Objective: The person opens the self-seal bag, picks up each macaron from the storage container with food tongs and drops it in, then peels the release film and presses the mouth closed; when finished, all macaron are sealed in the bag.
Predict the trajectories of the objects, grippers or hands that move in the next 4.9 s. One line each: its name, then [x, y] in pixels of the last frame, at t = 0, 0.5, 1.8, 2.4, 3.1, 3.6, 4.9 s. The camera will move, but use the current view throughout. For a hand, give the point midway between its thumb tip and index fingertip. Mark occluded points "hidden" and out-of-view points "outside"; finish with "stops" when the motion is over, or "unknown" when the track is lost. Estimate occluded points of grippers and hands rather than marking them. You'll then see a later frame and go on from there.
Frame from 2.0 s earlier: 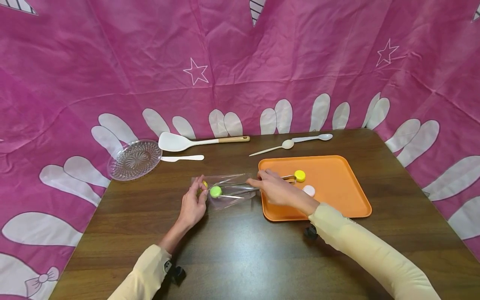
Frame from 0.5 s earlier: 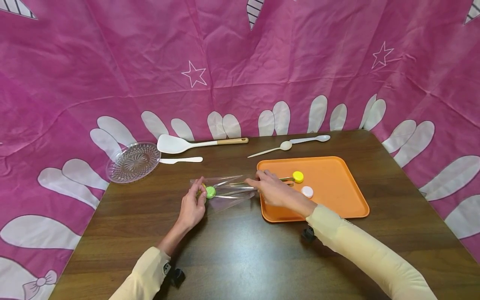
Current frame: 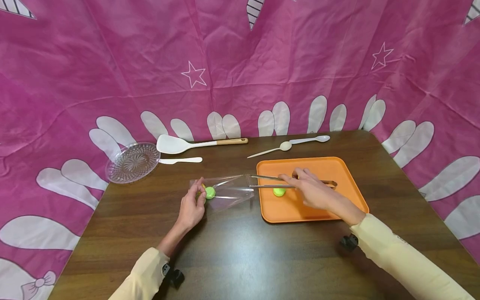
metal food tongs: [293, 182] [325, 187] [361, 203] [357, 203] [355, 203] [357, 204] [325, 193]
pale pink macaron: [306, 192] [306, 192] [306, 192] [306, 192] [306, 192] [307, 192] [277, 186]
right hand: [287, 185] [319, 187] [357, 203] [351, 204] [348, 205] [350, 205] [320, 194]

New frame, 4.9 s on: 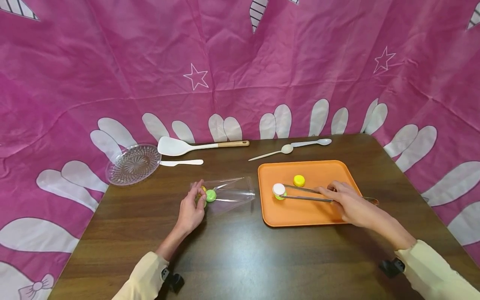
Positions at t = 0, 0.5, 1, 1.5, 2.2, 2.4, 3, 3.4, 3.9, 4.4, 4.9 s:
metal food tongs: [327, 197] [309, 192] [292, 188] [271, 188] [255, 192] [253, 193] [252, 194] [253, 195] [261, 193] [279, 191] [310, 190]
pale pink macaron: [279, 189] [261, 189] [246, 189] [227, 194] [213, 204] [211, 206] stops
right hand: [322, 197] [303, 193] [286, 189] [268, 189] [251, 195] [249, 196] [247, 196] [247, 197] [257, 195] [274, 193] [304, 190]

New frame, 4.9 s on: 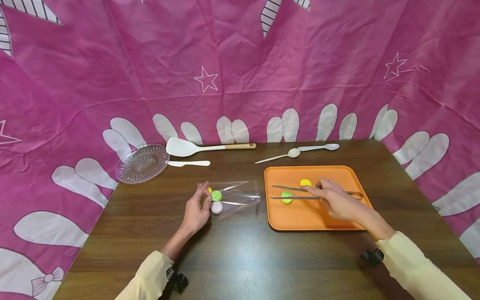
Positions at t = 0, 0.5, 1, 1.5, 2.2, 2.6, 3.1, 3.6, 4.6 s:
metal food tongs: [317, 194] [349, 193] [356, 195] [355, 197] [354, 197] [353, 198] [352, 198] [351, 197] [336, 195]
yellow macaron: [305, 184] [305, 184] [305, 184] [305, 184] [305, 184] [304, 186] [304, 186] [303, 186] [288, 188]
right hand: [310, 194] [341, 195] [349, 196] [347, 198] [346, 198] [346, 199] [346, 199] [344, 198] [329, 196]

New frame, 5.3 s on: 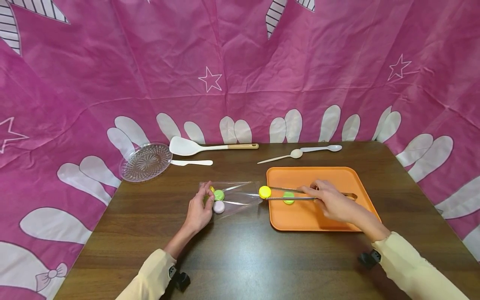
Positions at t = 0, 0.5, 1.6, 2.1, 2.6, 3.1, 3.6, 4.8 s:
metal food tongs: [311, 195] [287, 194] [268, 192] [268, 193] [290, 193] [327, 197] [342, 205] [337, 207]
yellow macaron: [265, 193] [243, 195] [229, 189] stops
right hand: [305, 195] [281, 194] [263, 195] [264, 196] [284, 197] [320, 197] [334, 205] [329, 208]

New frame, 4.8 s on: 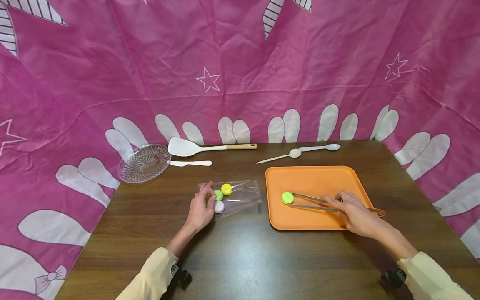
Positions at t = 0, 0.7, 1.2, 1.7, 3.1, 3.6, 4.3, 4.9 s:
metal food tongs: [336, 206] [329, 201] [311, 196] [294, 194] [270, 195] [270, 195] [290, 194] [346, 198]
green macaron: [287, 197] [281, 193] [264, 190] [249, 192] [228, 200] stops
right hand: [328, 207] [322, 201] [304, 195] [287, 193] [264, 197] [263, 197] [285, 194] [340, 198]

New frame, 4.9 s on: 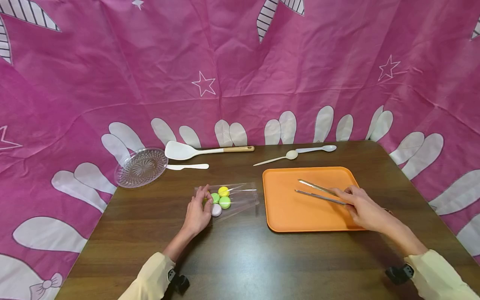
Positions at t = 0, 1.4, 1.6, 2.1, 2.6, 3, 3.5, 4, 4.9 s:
metal food tongs: [342, 198] [398, 215] [398, 216] [398, 221] stops
left hand: [208, 202] [207, 202] [208, 201] [208, 202] [210, 203] [210, 203] [210, 200] [232, 178] [237, 187]
right hand: [337, 199] [398, 211] [396, 213] [371, 203] [254, 222] [240, 213] [239, 210] [238, 211] [238, 221]

